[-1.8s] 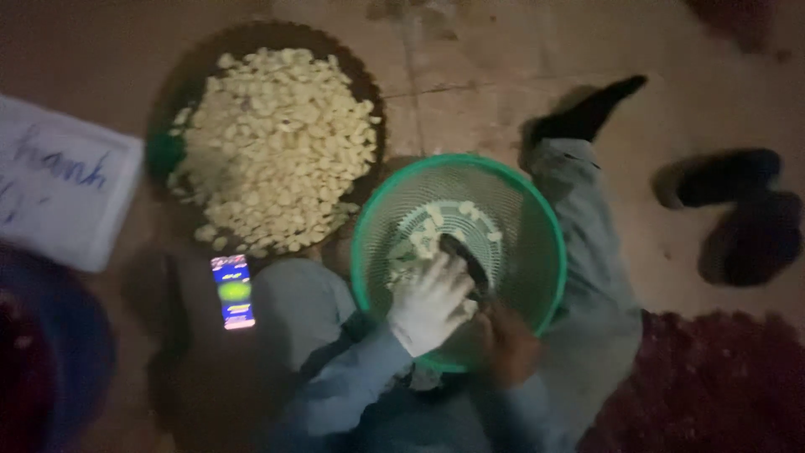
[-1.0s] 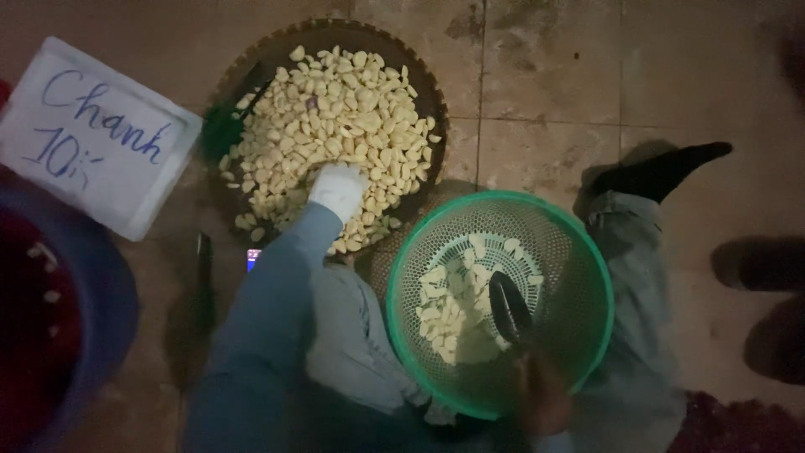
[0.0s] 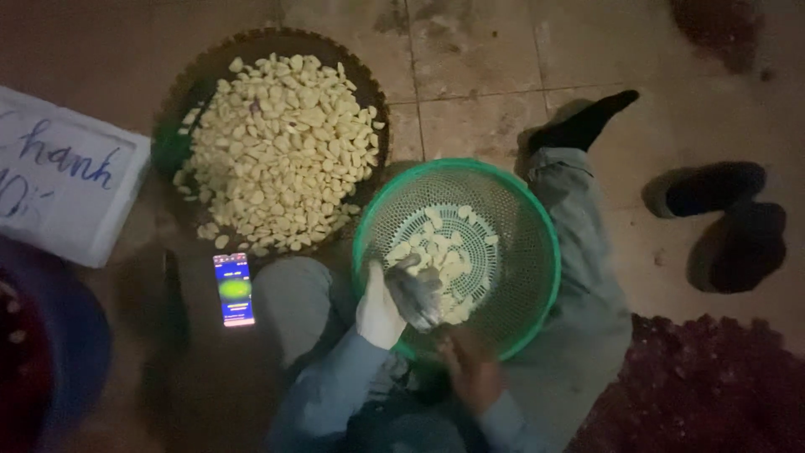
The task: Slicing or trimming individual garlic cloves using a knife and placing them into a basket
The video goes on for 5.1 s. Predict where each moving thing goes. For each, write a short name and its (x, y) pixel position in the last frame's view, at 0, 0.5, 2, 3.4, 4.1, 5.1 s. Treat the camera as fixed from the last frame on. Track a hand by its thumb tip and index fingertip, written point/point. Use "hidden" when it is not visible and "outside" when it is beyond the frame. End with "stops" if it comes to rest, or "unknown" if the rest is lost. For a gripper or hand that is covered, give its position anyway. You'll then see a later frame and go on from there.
dark-bladed slicing knife: (419, 303) (422, 282) (437, 266) (451, 270) (450, 275) (474, 274)
handful of peeled garlic cloves: (405, 288) (413, 287) (430, 274) (445, 282) (443, 285) hidden
left hand: (373, 262)/(415, 260) (396, 270)/(419, 261) (407, 260)/(424, 274) (406, 256)/(438, 272) (437, 263)/(438, 278) (354, 216)/(352, 202)
right hand: (448, 347)/(447, 331) (443, 324)/(448, 303) (450, 303)/(454, 299) (461, 310)/(469, 299) (462, 316)/(465, 298) (488, 314)/(489, 301)

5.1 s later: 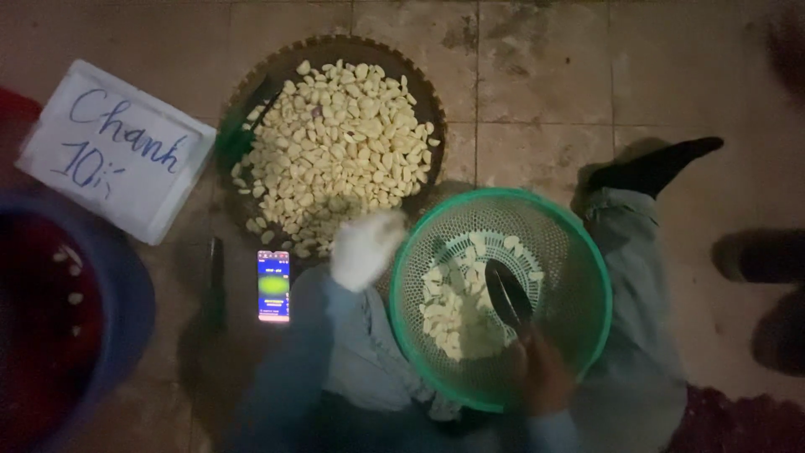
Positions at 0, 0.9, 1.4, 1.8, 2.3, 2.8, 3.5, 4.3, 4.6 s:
dark-bladed slicing knife: (511, 303) (523, 294) (505, 325) (498, 307) (499, 310) (490, 315) (483, 337) (491, 333) (462, 348)
handful of peeled garlic cloves: hidden (388, 225) (473, 352) (476, 349) (474, 347) (469, 364) (433, 329) (461, 351) (447, 341)
left hand: (402, 230)/(400, 216) (395, 233)/(392, 217) (472, 362)/(476, 338) (472, 356)/(481, 348) (468, 357)/(477, 341) (465, 381)/(472, 357) (421, 329)/(430, 317) (449, 341)/(457, 337) (438, 315)/(451, 307)
right hand: (522, 348)/(523, 333) (514, 343)/(513, 338) (501, 350)/(507, 352) (488, 361)/(496, 362) (487, 363)/(493, 356) (491, 372)/(492, 367) (488, 395)/(482, 379) (496, 394)/(495, 382) (484, 405)/(477, 408)

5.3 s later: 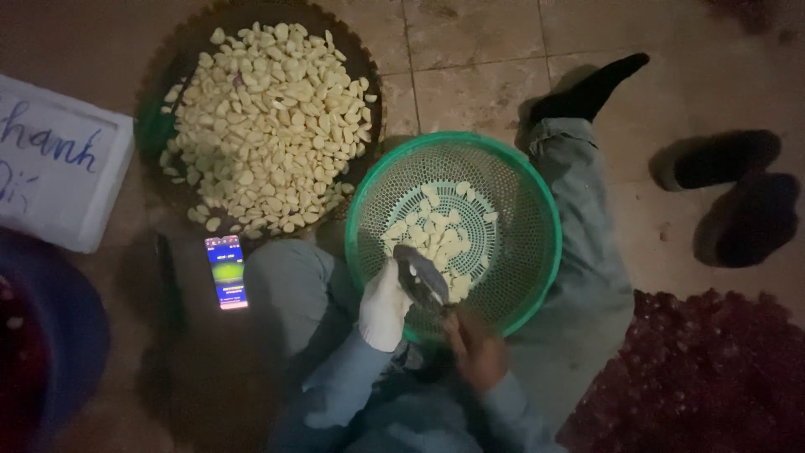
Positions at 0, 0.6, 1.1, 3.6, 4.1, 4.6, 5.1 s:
dark-bladed slicing knife: (425, 282) (423, 282) (431, 259) (425, 269) (439, 238) (451, 249) (432, 265)
handful of peeled garlic cloves: (410, 278) (411, 285) (421, 266) (419, 282) (433, 254) (444, 264) (425, 280)
left hand: (390, 261)/(415, 249) (392, 243)/(401, 253) (404, 265)/(413, 264) (384, 232)/(407, 223) (378, 240)/(427, 246) (378, 243)/(418, 246) (397, 248)/(422, 243)
right hand: (452, 327)/(447, 323) (439, 320)/(443, 308) (439, 298)/(449, 286) (438, 311)/(444, 301) (451, 280)/(455, 271) (459, 296)/(468, 285) (456, 309)/(455, 299)

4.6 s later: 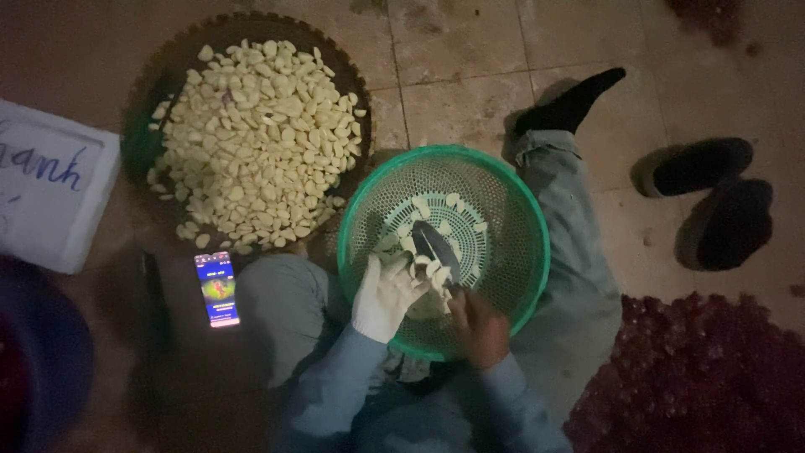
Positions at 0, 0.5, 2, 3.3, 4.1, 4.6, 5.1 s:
dark-bladed slicing knife: (439, 258) (421, 274) (425, 273) (434, 268) (471, 255) hidden hidden
handful of peeled garlic cloves: (433, 272) (414, 289) (418, 287) hidden hidden hidden hidden
handful of peeled garlic cloves: hidden hidden hidden hidden hidden (274, 152) (360, 234)
left hand: (367, 254)/(406, 256) (386, 258)/(411, 252) (389, 250)/(413, 251) (427, 283)/(419, 282) (332, 191)/(317, 169) (286, 156)/(286, 167) (372, 231)/(369, 221)
right hand: (448, 304)/(457, 292) (445, 317)/(444, 307) (447, 315)/(446, 299) (459, 305)/(460, 286) (502, 331)/(504, 319) unknown

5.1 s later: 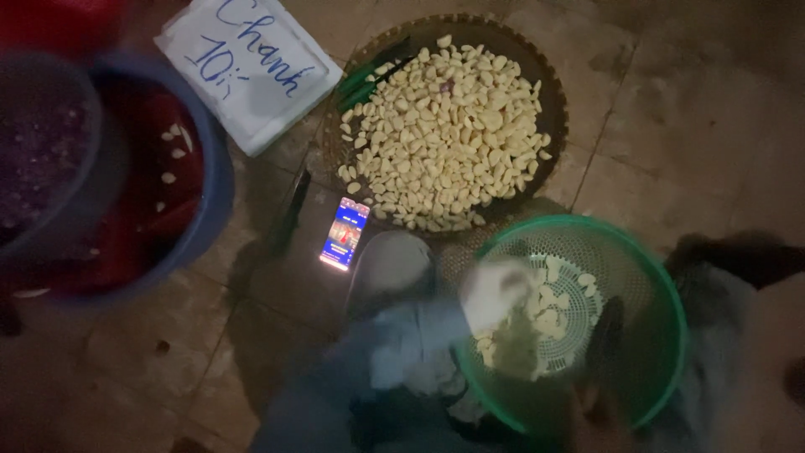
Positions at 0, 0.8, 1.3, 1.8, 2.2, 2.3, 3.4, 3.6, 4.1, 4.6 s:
dark-bladed slicing knife: hidden (583, 343) (548, 366) (525, 338) (523, 351) (540, 339) (547, 332) (553, 326) (525, 352) (522, 354)
handful of peeled garlic cloves: (514, 281) (544, 378) (521, 360) (523, 344) (528, 351) (545, 345) (559, 341) (562, 337) (526, 364) (535, 367)
left hand: (531, 285)/(528, 273) (535, 386)/(549, 372) (490, 327)/(525, 337) (505, 319)/(529, 321) (537, 286)/(528, 303) (528, 295)/(537, 306) (520, 314)/(559, 325) (523, 318)/(552, 332) (504, 286)/(554, 296) (502, 281)/(559, 299)

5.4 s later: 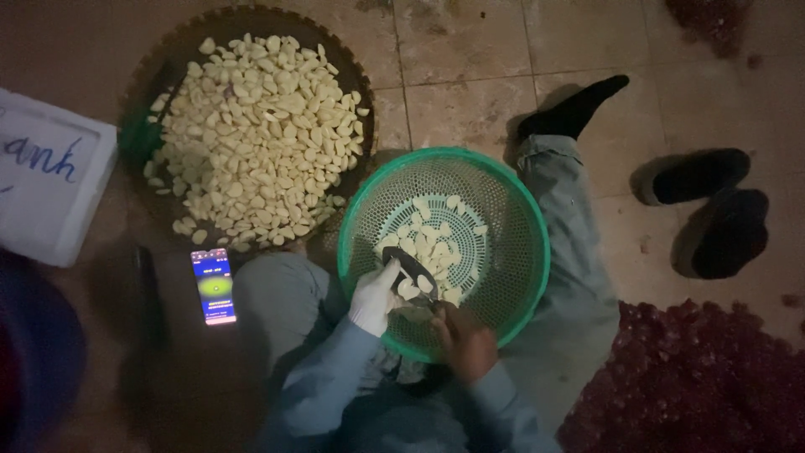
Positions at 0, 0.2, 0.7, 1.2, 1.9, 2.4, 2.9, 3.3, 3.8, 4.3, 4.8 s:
dark-bladed slicing knife: (414, 277) (414, 273) (411, 272) (422, 266) (455, 258) (455, 255) (409, 282) (410, 283) (411, 251) (424, 244) (413, 265)
handful of peeled garlic cloves: hidden hidden hidden hidden hidden (257, 174) (383, 268) (396, 282) (405, 260) (417, 257) (408, 275)
left hand: (393, 264)/(404, 267) (391, 260)/(403, 265) (394, 259)/(401, 259) (425, 286)/(417, 293) (288, 189)/(268, 174) (271, 183)/(257, 165) (378, 262)/(388, 249) (377, 264)/(399, 255) (392, 260)/(396, 254) (399, 251)/(408, 244) (387, 264)/(399, 251)
right hand: (439, 321)/(438, 311) (437, 318)/(436, 305) (435, 316)/(436, 301) (449, 310)/(454, 287) (469, 298)/(470, 289) (470, 293)/(466, 295) (433, 325)/(429, 309) (434, 323)/(435, 310) (425, 289)/(434, 278) (442, 289)/(439, 280) (436, 308)/(435, 296)

